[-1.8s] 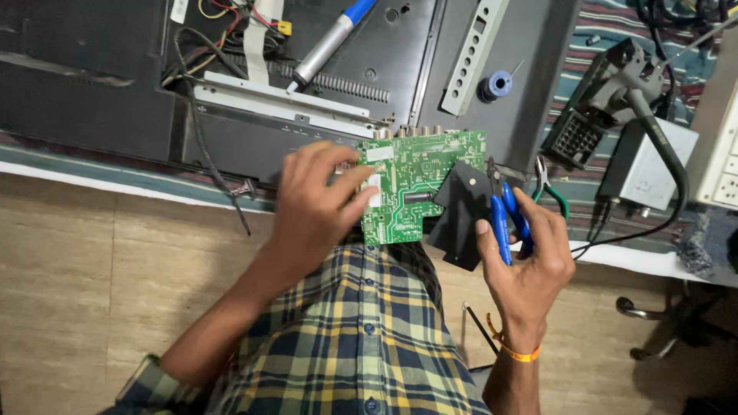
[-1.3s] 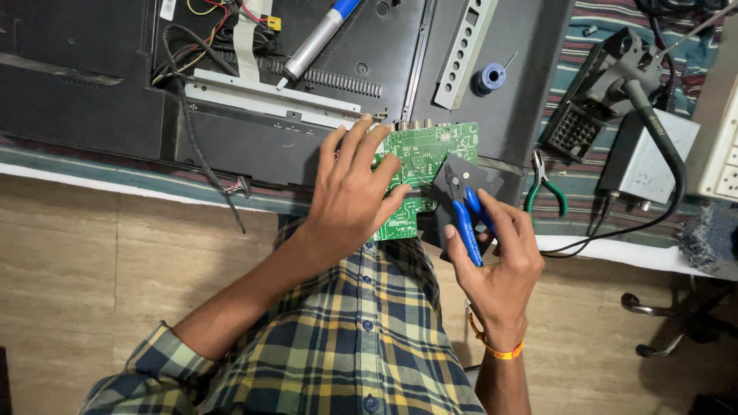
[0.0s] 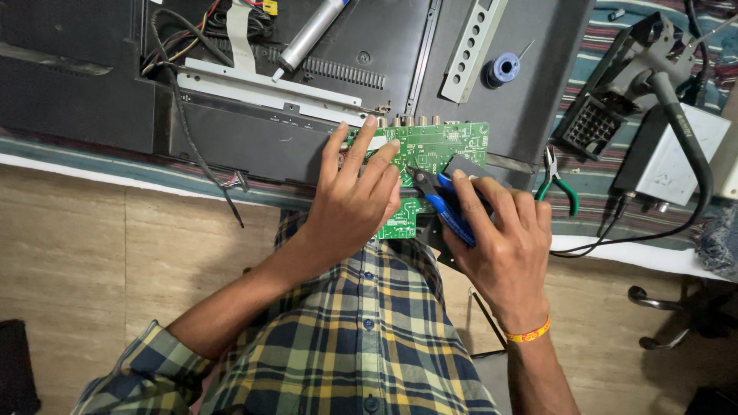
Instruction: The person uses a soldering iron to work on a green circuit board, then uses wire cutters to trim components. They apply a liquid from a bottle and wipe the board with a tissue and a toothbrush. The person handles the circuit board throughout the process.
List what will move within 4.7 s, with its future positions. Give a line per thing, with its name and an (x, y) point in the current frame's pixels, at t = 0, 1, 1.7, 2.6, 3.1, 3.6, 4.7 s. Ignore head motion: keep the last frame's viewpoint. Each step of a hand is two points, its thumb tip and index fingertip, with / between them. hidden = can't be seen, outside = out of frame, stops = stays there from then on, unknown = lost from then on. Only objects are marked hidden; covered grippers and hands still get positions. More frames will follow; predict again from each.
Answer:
blue-handled wire cutters: (443, 202) (443, 187) (499, 193) (471, 211) (453, 210) stops
left hand: (396, 181)/(387, 172) (397, 180)/(389, 173) (284, 140)/(277, 135) (407, 189)/(411, 154) (408, 185)/(420, 154) (416, 174)/(419, 160) (414, 182)/(424, 162)
right hand: (452, 225)/(457, 174) (474, 205)/(455, 166) (501, 213)/(517, 164) (469, 233)/(495, 191) (454, 236)/(475, 188) (454, 234)/(473, 187) (449, 236)/(471, 194)

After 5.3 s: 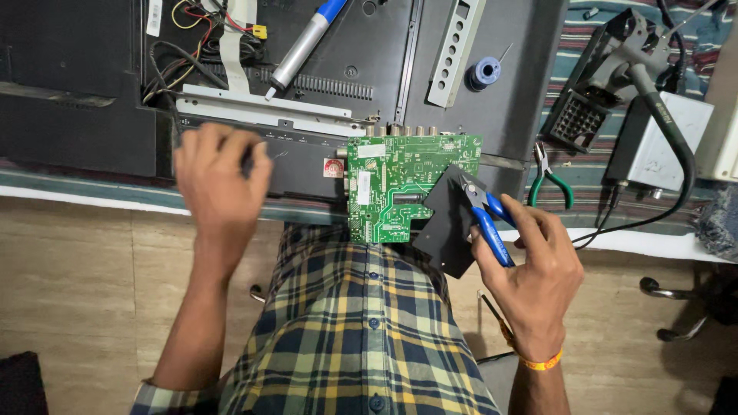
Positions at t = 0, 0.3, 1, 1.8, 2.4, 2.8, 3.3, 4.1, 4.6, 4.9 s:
green circuit board: (405, 184) (405, 184) (409, 184) (398, 178) (390, 178) stops
blue-handled wire cutters: (484, 214) (492, 209) (490, 216) (476, 204) (449, 200) (429, 199) (427, 199) (436, 206) (467, 201) (493, 198)
left hand: (267, 149)/(259, 142) (311, 166)/(270, 128) (417, 206)/(424, 189) (414, 200)/(419, 182) (393, 191)/(390, 174) (383, 188)/(379, 173) (388, 186)/(386, 173) (413, 195)/(420, 177) (268, 146)/(264, 144) (227, 141)/(228, 130)
right hand: (478, 230)/(505, 195) (485, 222)/(513, 189) (478, 226)/(504, 192) (464, 222)/(488, 184) (458, 228)/(469, 178) (445, 222)/(455, 176) (446, 219)/(454, 180) (447, 220)/(451, 183) (473, 211)/(500, 176) (491, 206)/(525, 172)

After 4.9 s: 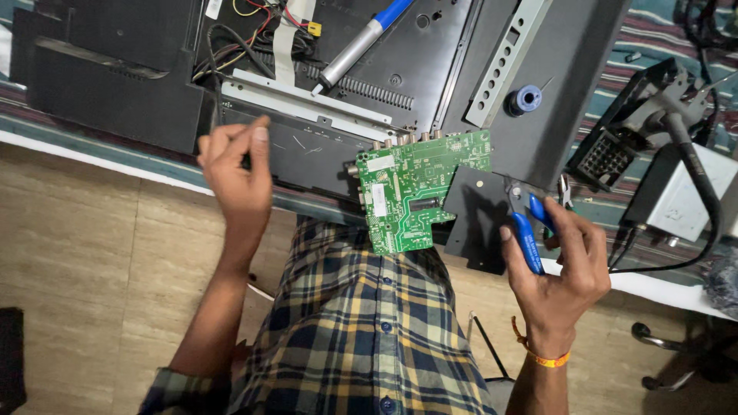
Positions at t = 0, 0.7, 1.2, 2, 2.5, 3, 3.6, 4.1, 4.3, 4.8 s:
blue-handled wire cutters: (527, 224) (587, 214) (559, 210) (551, 218) stops
soldering iron: (686, 150) (686, 150) (686, 150) (686, 148) (702, 137) (528, 255) (457, 252) (456, 249) (456, 249) (496, 251)
left hand: (264, 129)/(266, 119) (352, 190)/(344, 176) (365, 174)/(370, 174) (398, 187)/(406, 186) (405, 192)/(414, 186) (406, 194)/(416, 186) (407, 190)/(416, 187) (406, 190)/(418, 185) (406, 191)/(419, 188) (404, 190)/(413, 183)
right hand: (511, 231)/(550, 202) (580, 217)/(594, 206) (548, 206)/(571, 202) (684, 173)/(697, 170) (734, 162)/(713, 163) (523, 267)/(540, 237) (449, 250)/(465, 242) (448, 250)/(463, 241) (447, 250)/(462, 240) (485, 253)/(507, 244)

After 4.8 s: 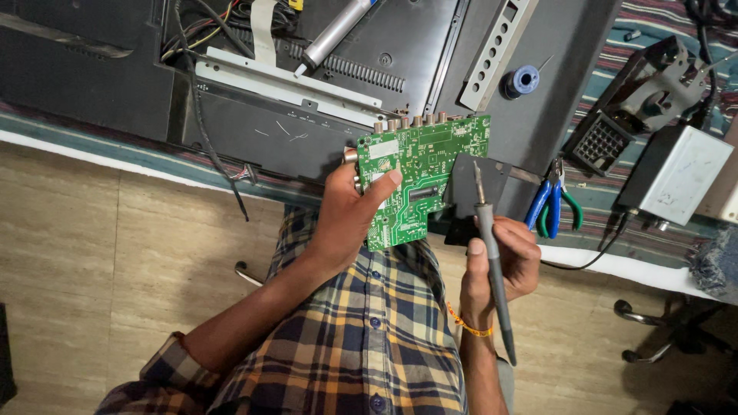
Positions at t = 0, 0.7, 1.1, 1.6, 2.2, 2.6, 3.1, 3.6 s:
green circuit board: (416, 175) (399, 167) (396, 161) (399, 159) (405, 173) hidden hidden hidden
soldering iron: (490, 240) (719, 154) (688, 107) (685, 108) hidden hidden hidden hidden
left hand: (395, 177)/(405, 169) (377, 154)/(384, 141) (366, 149)/(363, 126) (332, 161)/(337, 137) (493, 320)/(496, 312) (608, 382)/(592, 373) (692, 347)/(677, 340) outside
right hand: (478, 240)/(500, 231) (717, 138)/(717, 148) (675, 98)/(682, 105) (612, 151)/(623, 147) (538, 309)/(544, 304) (598, 392)/(607, 383) outside outside

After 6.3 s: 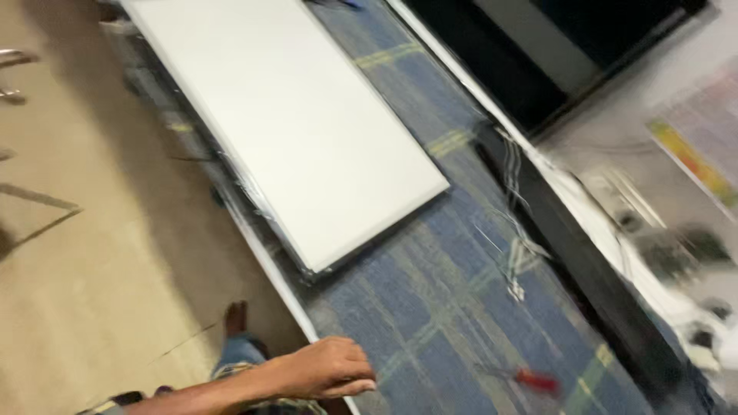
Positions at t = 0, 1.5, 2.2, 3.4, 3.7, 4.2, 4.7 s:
left hand: (368, 388)/(367, 381) outside outside outside outside outside outside
right hand: (532, 352)/(570, 350) outside outside outside outside outside outside

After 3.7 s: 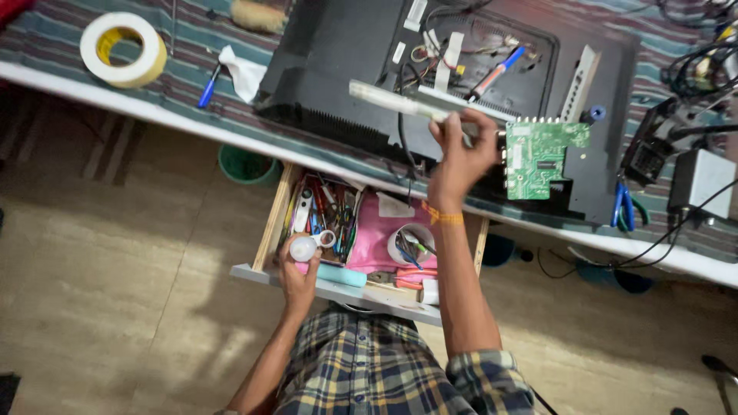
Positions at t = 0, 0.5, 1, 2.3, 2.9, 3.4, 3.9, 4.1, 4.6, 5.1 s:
translucent plastic squeeze bottle: (302, 249) (319, 227) (299, 230) (581, 203) (572, 196) (579, 207) (570, 201) (420, 199) (168, 63) (174, 69)
white toothbrush: (409, 105) (376, 84) (374, 87) (374, 87) (374, 87) (374, 87) (374, 87) (374, 87) (355, 76) (489, 145)
left hand: (320, 248)/(298, 230) (336, 234)/(316, 214) (315, 235)/(295, 223) (443, 222)/(442, 214) (444, 208)/(444, 204) (444, 208)/(443, 205) (457, 209)/(456, 199) (425, 201)/(414, 182) (195, 53)/(142, 30) (192, 88)/(150, 71)
right hand: (450, 118)/(463, 117) (409, 97)/(426, 85) (269, 113)/(272, 100) (562, 210)/(599, 192) (552, 202)/(584, 183) (560, 212)/(593, 195) (559, 206)/(581, 194) (430, 214)/(442, 187) (357, 89)/(361, 71) (472, 193)/(476, 178)

